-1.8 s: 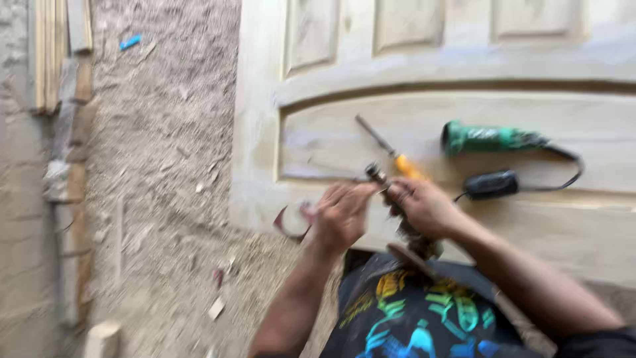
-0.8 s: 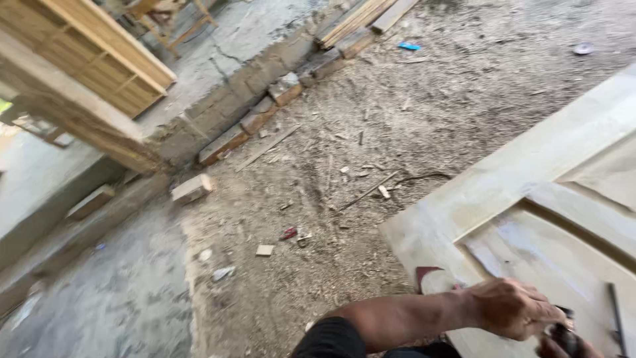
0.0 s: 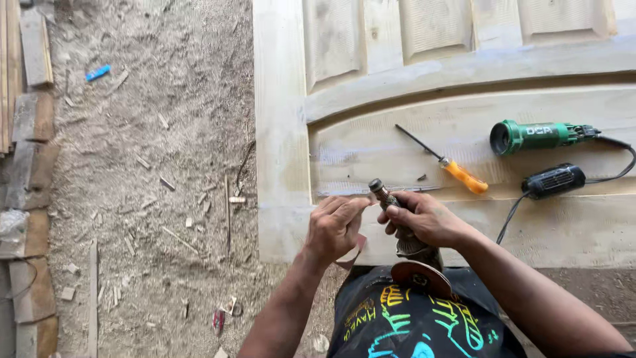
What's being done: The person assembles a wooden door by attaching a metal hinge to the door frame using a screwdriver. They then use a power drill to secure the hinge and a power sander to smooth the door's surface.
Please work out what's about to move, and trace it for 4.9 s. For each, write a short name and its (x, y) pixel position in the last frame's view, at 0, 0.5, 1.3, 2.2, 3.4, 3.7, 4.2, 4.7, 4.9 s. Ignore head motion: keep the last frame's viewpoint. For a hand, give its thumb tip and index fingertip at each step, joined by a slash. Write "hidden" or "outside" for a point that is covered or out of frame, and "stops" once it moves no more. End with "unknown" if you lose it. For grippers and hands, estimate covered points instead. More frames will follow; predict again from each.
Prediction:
grinder gear head with armature and sanding disc: (411, 242) (402, 240) (409, 247) (371, 253) (380, 234) (388, 216) (474, 228) (486, 255) (470, 261)
small folded sandpaper scrap: hidden hidden hidden (269, 182) (269, 182) (269, 182) (269, 182) (269, 182) (310, 211)
left hand: (362, 204)/(370, 195) (364, 212)/(369, 202) (345, 208)/(352, 202) (321, 197)/(326, 178) (359, 226)/(380, 204) (389, 227)/(376, 204) (497, 241)/(462, 219) (316, 219)/(314, 217) (312, 214)/(307, 216)
right hand: (387, 206)/(378, 205) (382, 208)/(375, 218) (385, 207)/(385, 218) (398, 190)/(352, 182) (428, 165)/(378, 169) (448, 165)/(429, 143) (506, 190)/(470, 187) (439, 233)/(447, 241) (423, 246)/(430, 241)

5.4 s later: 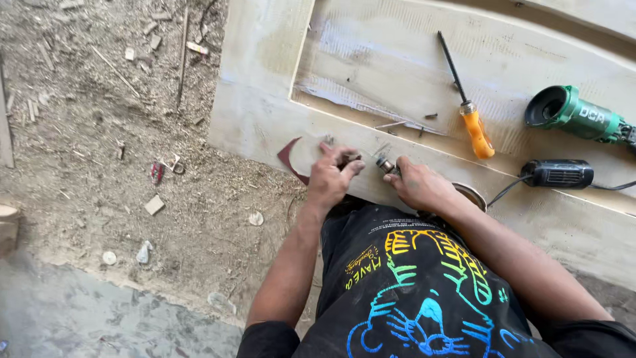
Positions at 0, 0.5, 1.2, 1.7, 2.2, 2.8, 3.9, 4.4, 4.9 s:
grinder gear head with armature and sanding disc: (432, 199) (440, 193) (430, 191) (436, 196) (428, 194) (427, 191) (424, 192) (425, 184) (423, 178)
small folded sandpaper scrap: (350, 159) hidden hidden hidden hidden hidden (388, 164) stops
left hand: (361, 161)/(355, 148) (382, 169)/(386, 159) (383, 168)/(387, 159) (380, 169)/(386, 159) (377, 171)/(386, 158) (375, 175)/(383, 164) (376, 168)/(382, 160) (380, 164)/(387, 153) (376, 168)/(382, 157)

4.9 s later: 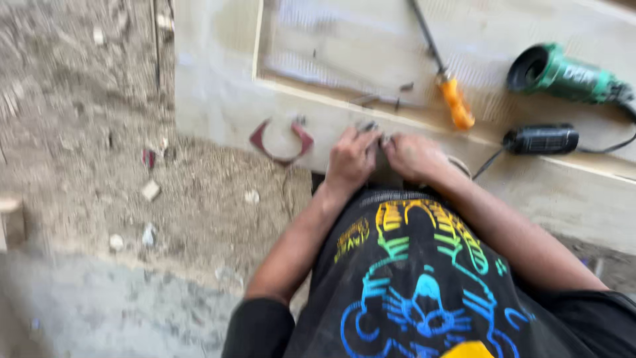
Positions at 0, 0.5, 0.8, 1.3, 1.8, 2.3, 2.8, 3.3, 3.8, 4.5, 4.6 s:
grinder gear head with armature and sanding disc: (422, 164) (426, 176) (429, 181) (430, 178) (424, 178) (427, 182) (444, 164) (491, 236) (435, 213) (211, 132) (209, 117)
small folded sandpaper scrap: (382, 148) (384, 146) hidden hidden hidden hidden (328, 128) (328, 128) hidden hidden hidden
left hand: (372, 154)/(378, 143) (375, 155)/(383, 146) (378, 155)/(382, 146) (376, 152)/(384, 140) (375, 149)/(383, 137) (366, 149)/(374, 138) (392, 146)/(396, 112) (497, 210)/(527, 184) (359, 235)/(379, 74) (179, 157)/(235, 78) (154, 157)/(222, 79)
right hand: (384, 148)/(396, 155) (388, 168)/(401, 160) (388, 166)/(400, 159) (388, 160)/(400, 166) (390, 150)/(400, 167) (397, 144)/(404, 161) (408, 152)/(409, 145) (476, 193)/(448, 183) (455, 214)/(464, 133) (347, 188)/(369, 146) (345, 154)/(358, 149)

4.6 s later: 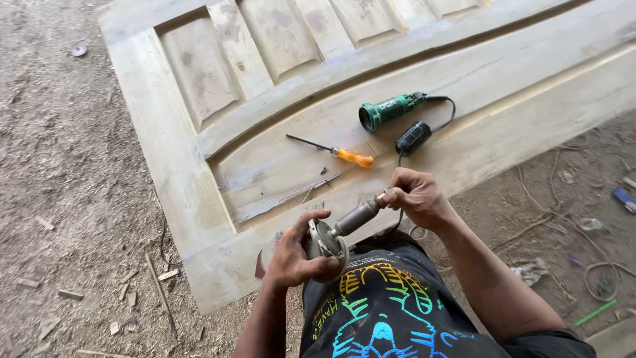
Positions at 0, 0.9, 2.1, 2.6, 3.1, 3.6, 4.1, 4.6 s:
grinder gear head with armature and sanding disc: (333, 240) (373, 250) (303, 238) (328, 230) (404, 203) (413, 188) (418, 180) (423, 179)
green grinder motor housing: (388, 110) (388, 110) (486, 163) (455, 168) (444, 174) stops
black grinder rear cover: (412, 138) (412, 138) (417, 157) (414, 167) (420, 149) (429, 147) stops
left hand: (332, 266)/(326, 217) (361, 255)/(360, 233) (288, 235)/(295, 230) (336, 234)/(304, 229) (421, 212)/(385, 184) (431, 192)/(400, 172) (436, 178)/(410, 164) (434, 188)/(413, 163)
right hand: (383, 191)/(387, 196) (417, 190)/(419, 229) (476, 148)/(484, 116) (451, 158)/(460, 128) (453, 168)/(446, 142) (454, 169)/(443, 145) (455, 173)/(441, 145) (460, 170)/(444, 146)

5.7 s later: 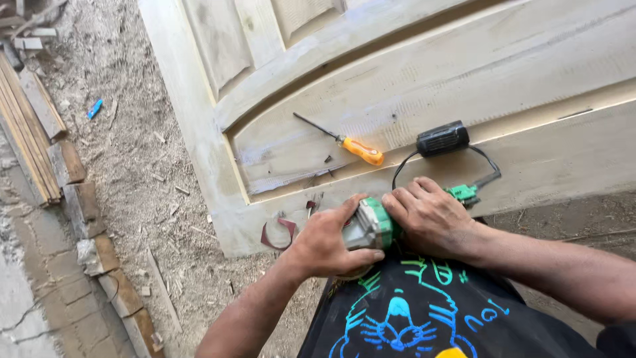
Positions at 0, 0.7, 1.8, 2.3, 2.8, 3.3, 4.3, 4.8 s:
grinder gear head with armature and sanding disc: (358, 229) (353, 168) (466, 63) (486, 61) (456, 70) (432, 92) (410, 268) (415, 277)
green grinder motor housing: (402, 215) (406, 206) (440, 153) (446, 162) (433, 168) (437, 171) (449, 253) (446, 247)
black grinder rear cover: (442, 139) (442, 139) (398, 188) (394, 187) (436, 201) (451, 212) (442, 181) (442, 181)
left hand: (377, 253)/(365, 191) (347, 176)/(359, 142) (440, 256)/(407, 187) (434, 264)/(409, 188) (424, 241)/(425, 198) (387, 219)/(383, 183) (369, 281)/(387, 276) (422, 269)/(432, 265)
right hand: (403, 222)/(391, 195) (390, 193)/(368, 143) (484, 117)/(408, 100) (505, 129)/(424, 97) (435, 147)/(454, 95) (431, 146)/(456, 89) (415, 278)/(432, 233) (419, 277)/(420, 228)

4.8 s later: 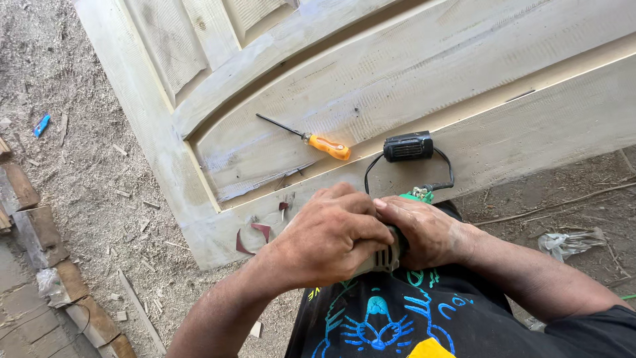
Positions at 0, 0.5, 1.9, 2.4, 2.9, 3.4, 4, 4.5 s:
grinder gear head with armature and sanding disc: (376, 254) (361, 252) (390, 187) (359, 184) (355, 178) (362, 179) (365, 181) (367, 181)
green grinder motor housing: (407, 221) (402, 228) (379, 212) hidden hidden hidden hidden hidden
long metal screw: hidden hidden (263, 181) (292, 178) hidden hidden hidden hidden
left hand: (378, 244)/(387, 240) (375, 236)/(364, 226) (255, 166)/(256, 164) (279, 184)/(283, 175) (374, 230)/(378, 216) (376, 227)/(376, 218) (379, 229)/(381, 223) (375, 226)/(380, 224)
right hand: (386, 254)/(377, 204) (387, 258)/(378, 191) (383, 227)/(415, 172) (354, 209)/(389, 177) (358, 205)/(389, 176) (364, 204)/(393, 160) (358, 216)/(391, 165) (363, 216)/(392, 162)

